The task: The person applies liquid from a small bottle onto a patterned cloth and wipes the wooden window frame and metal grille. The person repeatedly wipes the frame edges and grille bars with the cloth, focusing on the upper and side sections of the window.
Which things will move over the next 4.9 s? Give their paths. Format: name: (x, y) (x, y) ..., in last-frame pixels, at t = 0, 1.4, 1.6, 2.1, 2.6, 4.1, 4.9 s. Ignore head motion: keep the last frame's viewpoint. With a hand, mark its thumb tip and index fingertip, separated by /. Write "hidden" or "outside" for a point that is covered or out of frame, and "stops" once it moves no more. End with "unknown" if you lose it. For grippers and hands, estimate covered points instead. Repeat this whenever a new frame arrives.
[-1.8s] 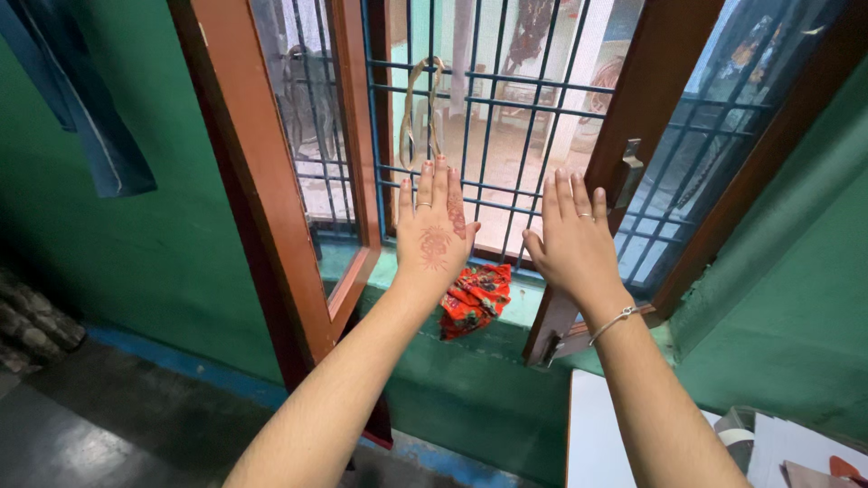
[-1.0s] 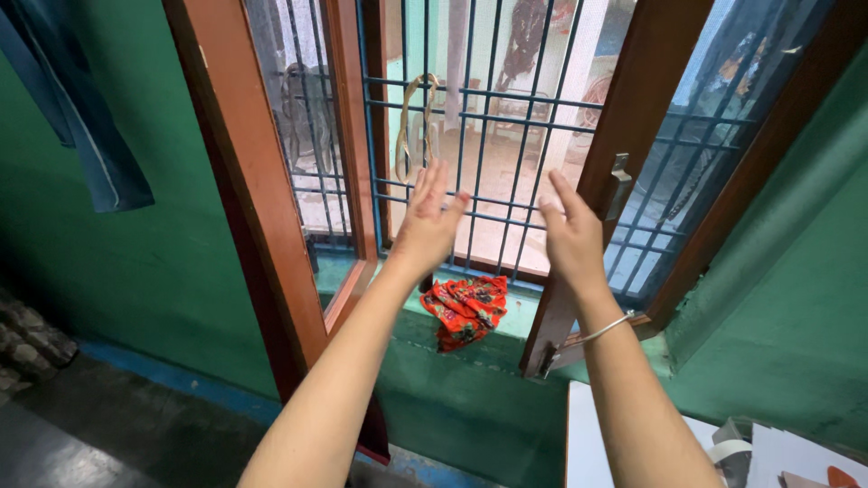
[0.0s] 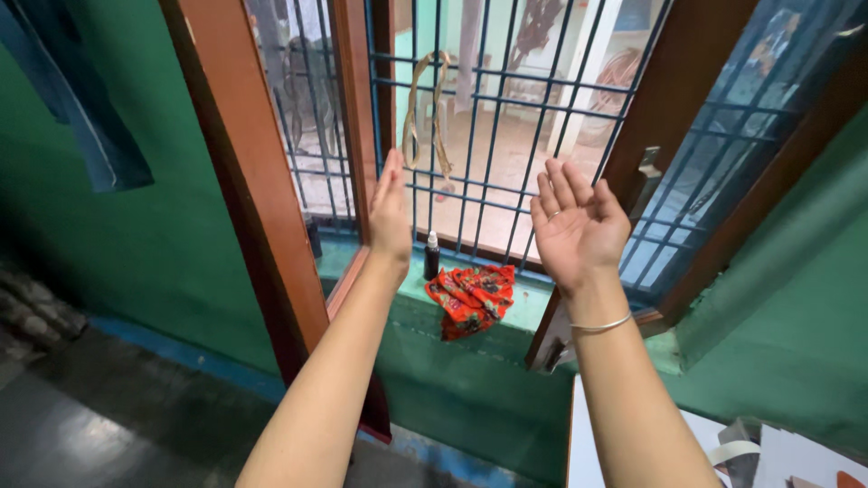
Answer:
red floral cloth: (472, 298) (472, 298) (472, 298) (472, 298) (474, 293) (517, 269) (549, 275)
small black spray bottle with white nozzle: (431, 258) (431, 258) (431, 258) (431, 258) (443, 267) (495, 235) (545, 212)
left hand: (395, 170)/(397, 149) (449, 234)/(425, 199) (445, 237)/(423, 203) (439, 246)/(419, 222) (443, 250)/(438, 245) (512, 211)/(505, 202) (564, 181)/(557, 179)
right hand: (601, 182)/(564, 160) (475, 255)/(490, 228) (472, 260)/(486, 236) (463, 276)/(478, 253) (464, 297)/(466, 283) (513, 236)/(509, 222) (554, 242)/(562, 216)

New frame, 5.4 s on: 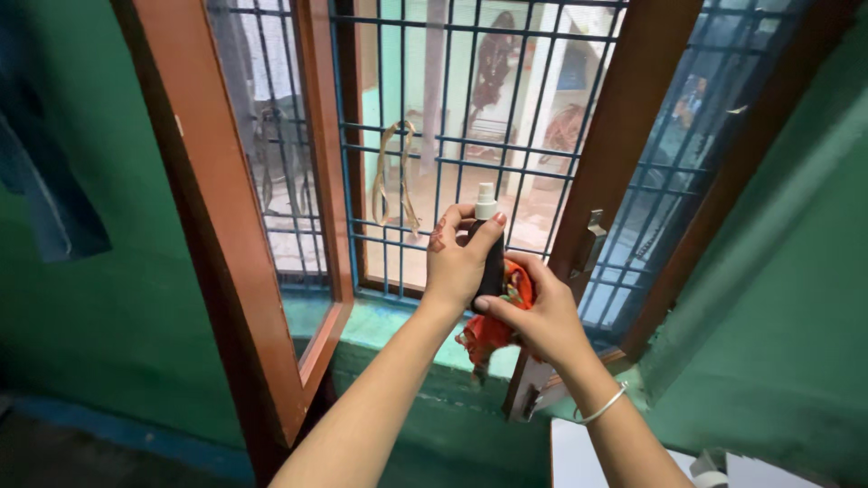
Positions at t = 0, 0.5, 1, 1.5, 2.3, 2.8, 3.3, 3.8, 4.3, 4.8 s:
red floral cloth: (496, 319) (541, 325) (647, 216) (682, 154) (841, 230) (801, 206) (824, 222) (602, 308) (516, 304) (483, 313)
small black spray bottle with white nozzle: (487, 247) (523, 246) (541, 227) (583, 185) (734, 181) (709, 208) (671, 209) (556, 248) (485, 299) (465, 290)
wooden window shutter with glass pane and metal latch: (654, 190) (654, 190) (654, 190) (713, 143) (795, 192) (762, 220) (771, 236) (608, 288) stops
left hand: (501, 219)/(488, 217) (547, 220)/(525, 174) (558, 202)/(544, 144) (623, 163)/(612, 85) (780, 169)/(798, 106) (745, 210)/(769, 155) (711, 202)/(716, 136) (587, 217)/(577, 225) (510, 283)/(504, 293) (479, 299)/(471, 286)
right hand: (481, 301)/(498, 260) (545, 285)/(544, 264) (709, 188)/(697, 178) (623, 180)/(699, 125) (805, 209)/outside (742, 226)/(796, 187) (748, 236)/(767, 198) (620, 276)/(617, 271) (525, 280)/(505, 275) (483, 284)/(480, 284)

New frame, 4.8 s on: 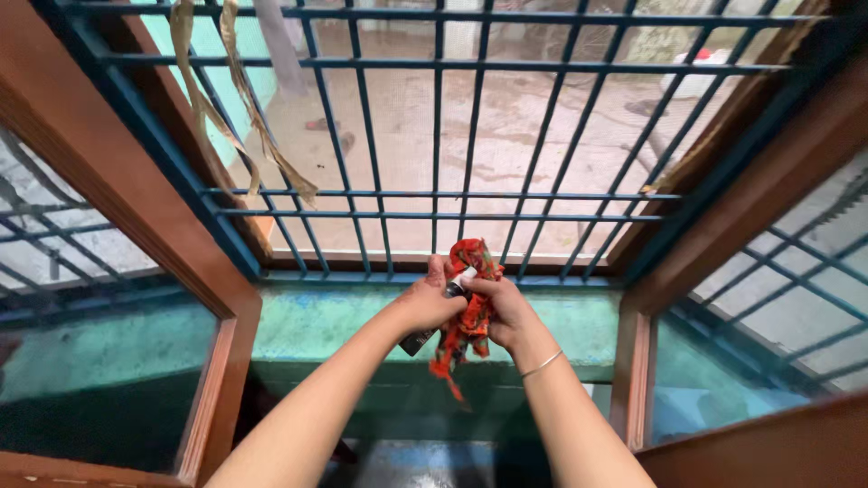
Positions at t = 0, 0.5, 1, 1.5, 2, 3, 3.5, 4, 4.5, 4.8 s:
red floral cloth: (468, 309) (464, 312) (461, 309) (466, 313) (471, 302) (460, 295) (468, 303) (485, 306) (481, 326) (486, 326)
small black spray bottle with white nozzle: (439, 309) (432, 308) (432, 313) (442, 304) (446, 295) (430, 305) (432, 305) (450, 310) (460, 301) (464, 303)
left hand: (462, 302)/(445, 273) (456, 304)/(464, 262) (462, 299)/(471, 269) (470, 288)/(473, 262) (472, 280)/(469, 257) (462, 287)/(470, 266) (463, 287)/(469, 268) (483, 297)/(490, 271) (500, 288)/(492, 271) (500, 293)/(497, 274)
right hand: (465, 278)/(460, 274) (458, 280)/(452, 279) (462, 289)/(456, 276) (486, 283)/(463, 280) (483, 279)/(456, 272) (464, 278)/(455, 266) (471, 278)/(464, 270) (485, 283)/(477, 271) (495, 299)/(493, 285) (503, 306)/(511, 293)

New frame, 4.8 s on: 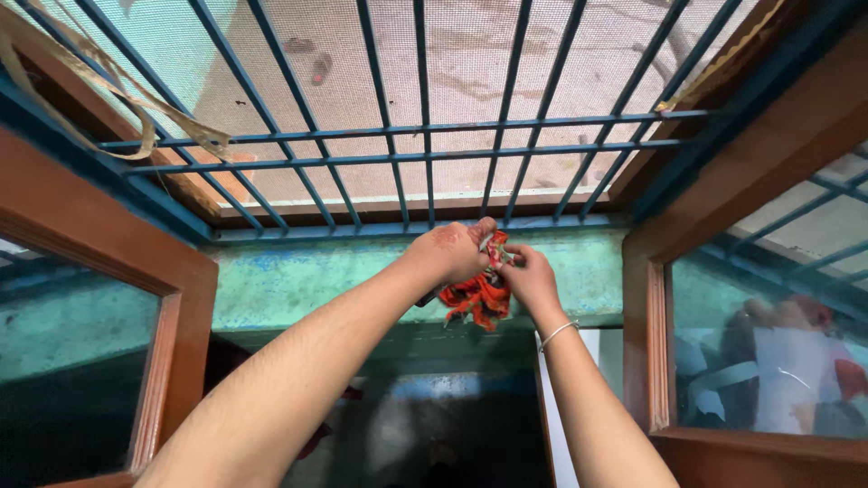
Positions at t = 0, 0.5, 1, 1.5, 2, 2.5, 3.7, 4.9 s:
small black spray bottle with white nozzle: (448, 274) (452, 274) (450, 279) (450, 281) (452, 283) (455, 285) (479, 263) (493, 247)
left hand: (489, 260)/(486, 235) (491, 259)/(491, 228) (485, 263)/(493, 231) (485, 257)/(489, 235) (488, 260)/(497, 231) (503, 254)/(501, 234) (500, 254)/(479, 251) (501, 245)/(485, 240)
right hand: (498, 266)/(507, 250) (498, 268)/(500, 257) (484, 283)/(498, 268) (505, 273)/(510, 262) (502, 277)/(506, 267) stops

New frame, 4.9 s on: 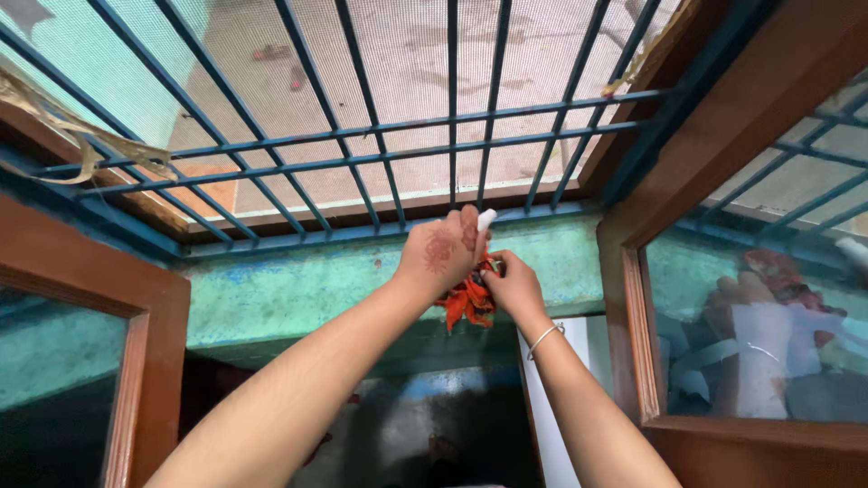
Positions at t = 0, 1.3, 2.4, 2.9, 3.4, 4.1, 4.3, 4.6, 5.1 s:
red floral cloth: (468, 296) (470, 299) (417, 261) (443, 268) (491, 338) outside hidden hidden hidden
small black spray bottle with white nozzle: (469, 240) (471, 246) (337, 240) (357, 264) stops
wooden window shutter with glass pane and metal latch: (746, 285) (746, 285) (746, 285) (746, 285) (746, 285) (746, 285) (746, 285) (746, 285) outside
left hand: (478, 238)/(461, 233) (491, 239)/(472, 238) (342, 240)/(327, 234) (335, 264)/(290, 238) (342, 300)/(300, 267) outside unknown
right hand: (483, 272)/(492, 258) (484, 272)/(493, 262) (425, 270)/(434, 238) (450, 269)/(449, 245) (497, 319)/(495, 296) unknown

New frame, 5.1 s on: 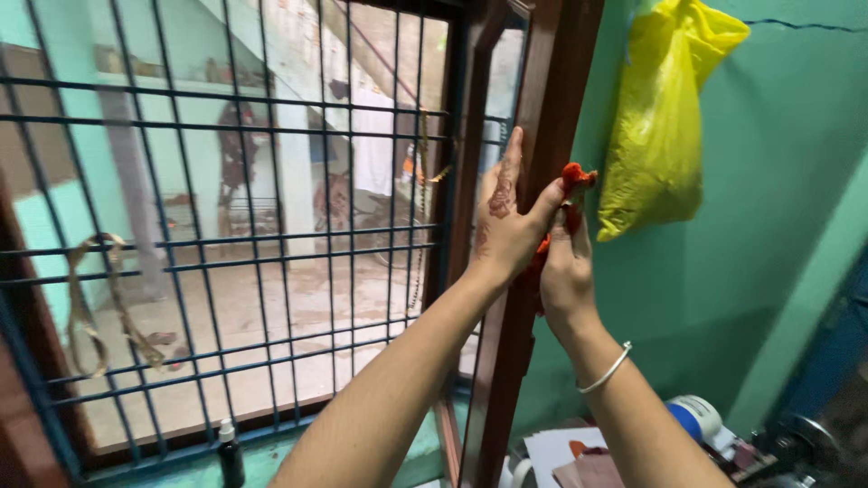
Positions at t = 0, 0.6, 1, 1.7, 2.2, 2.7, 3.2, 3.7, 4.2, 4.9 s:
red floral cloth: (571, 201) (427, 184) (382, 219) (358, 162) (348, 177) (398, 172) (440, 169) (404, 171) (374, 137) (377, 118)
wooden window shutter with glass pane and metal latch: (513, 230) (451, 190) (432, 193) (416, 191) (414, 189) (436, 183) (446, 180) (433, 184) (429, 182) (426, 169)
left hand: (561, 189)/(515, 128) (425, 150)/(416, 129) (373, 166)/(371, 163) (331, 163)/(322, 170) (327, 170)/(318, 176) (381, 179)/(354, 180) (446, 98)/(379, 24) (398, 102)/(347, 20) (364, 100)/(322, 30) (354, 93)/(322, 45)
right hand: (561, 212)/(569, 178) (426, 193)/(438, 158) (376, 245)/(383, 209) (355, 195)/(360, 156) (331, 212)/(343, 171) (378, 216)/(396, 165) (408, 207)/(440, 160) (393, 209)/(404, 164) (373, 181)/(382, 120) (379, 134)/(392, 101)

